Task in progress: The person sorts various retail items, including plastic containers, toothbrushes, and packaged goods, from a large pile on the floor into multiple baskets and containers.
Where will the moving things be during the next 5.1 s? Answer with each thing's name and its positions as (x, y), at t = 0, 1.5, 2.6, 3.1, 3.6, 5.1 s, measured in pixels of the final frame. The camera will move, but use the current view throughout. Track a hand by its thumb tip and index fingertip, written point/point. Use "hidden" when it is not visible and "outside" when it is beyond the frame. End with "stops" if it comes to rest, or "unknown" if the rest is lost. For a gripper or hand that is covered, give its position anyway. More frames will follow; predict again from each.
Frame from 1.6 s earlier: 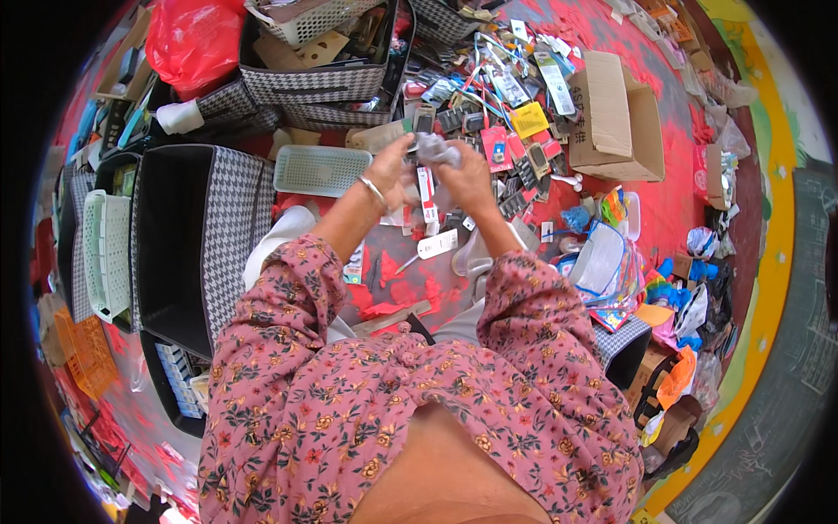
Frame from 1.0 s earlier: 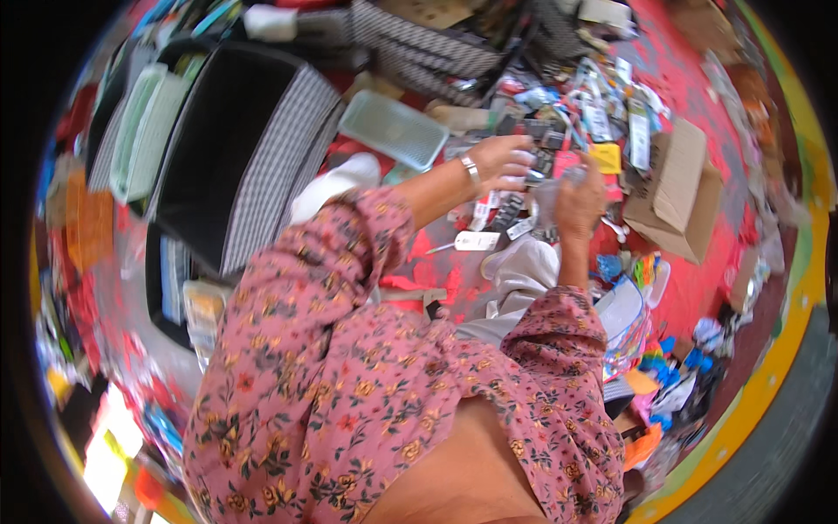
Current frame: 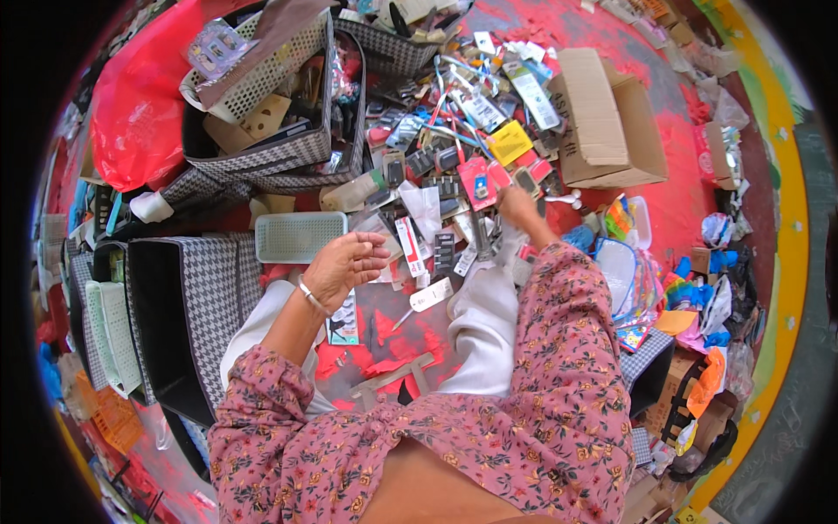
grey-white cloth: (511, 240) hidden (476, 218) (479, 227) (479, 208) (413, 283)
bunch of colorful toothbrushes: (456, 131) (447, 125) (491, 153) (484, 156) (482, 144) (349, 219)
left hand: (366, 245)/(376, 241) (364, 263)/(374, 262) (371, 266)/(378, 263) (374, 265)/(380, 264) (372, 265)/(378, 263) (355, 217)/(354, 190)
right hand: (498, 205)/(496, 205) (460, 147)/(466, 142) (486, 187)/(489, 182) (487, 184)/(491, 183) (473, 177)/(476, 175) (377, 247)/(369, 253)

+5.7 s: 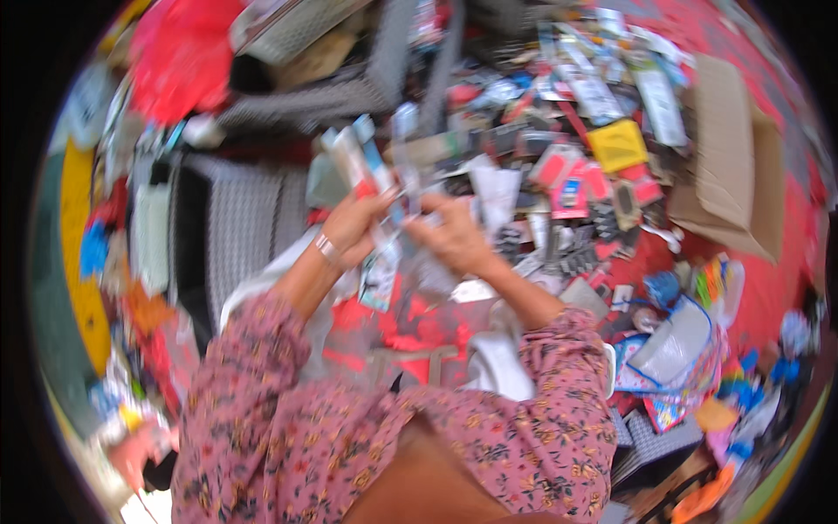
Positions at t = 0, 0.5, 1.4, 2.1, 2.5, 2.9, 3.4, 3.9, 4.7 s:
grey-white cloth: (429, 266) (431, 277) (433, 267) (439, 280) (430, 273) (455, 255) (475, 257) (422, 294) (426, 284)
bunch of colorful toothbrushes: (377, 168) (387, 200) (396, 191) (393, 202) (395, 202) (412, 203) (405, 206) (391, 207) (394, 204)
left hand: (391, 194)/(400, 176) (391, 209)/(403, 190) (398, 204)/(415, 191) (401, 201)/(427, 194) (402, 205)/(419, 191) (404, 228)/(419, 238) (381, 191)/(418, 223) (385, 195)/(382, 200) (405, 209)/(411, 198)
right hand: (407, 225)/(409, 217) (403, 232)/(399, 228) (411, 224)/(400, 213) (405, 233)/(406, 237) (397, 229)/(394, 228) (425, 221)/(417, 208) (434, 216)/(429, 211) (388, 234)/(387, 236) (397, 236)/(390, 238)

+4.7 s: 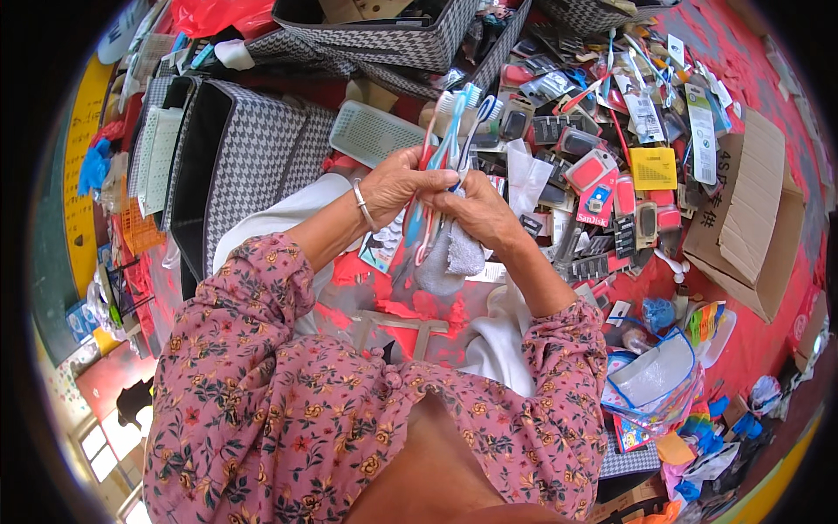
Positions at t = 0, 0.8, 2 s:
grey-white cloth: (452, 255) (461, 226) (597, 136)
bunch of colorful toothbrushes: (439, 164) (347, 118) (380, 135)
orange and white toothbrush: (583, 94) (583, 94) (656, 135)
left hand: (452, 172)/(457, 162) (344, 85)/(349, 93) (407, 136)/(399, 141)
right hand: (434, 197)/(424, 198) (439, 148)/(446, 129) (637, 134)/(635, 129)

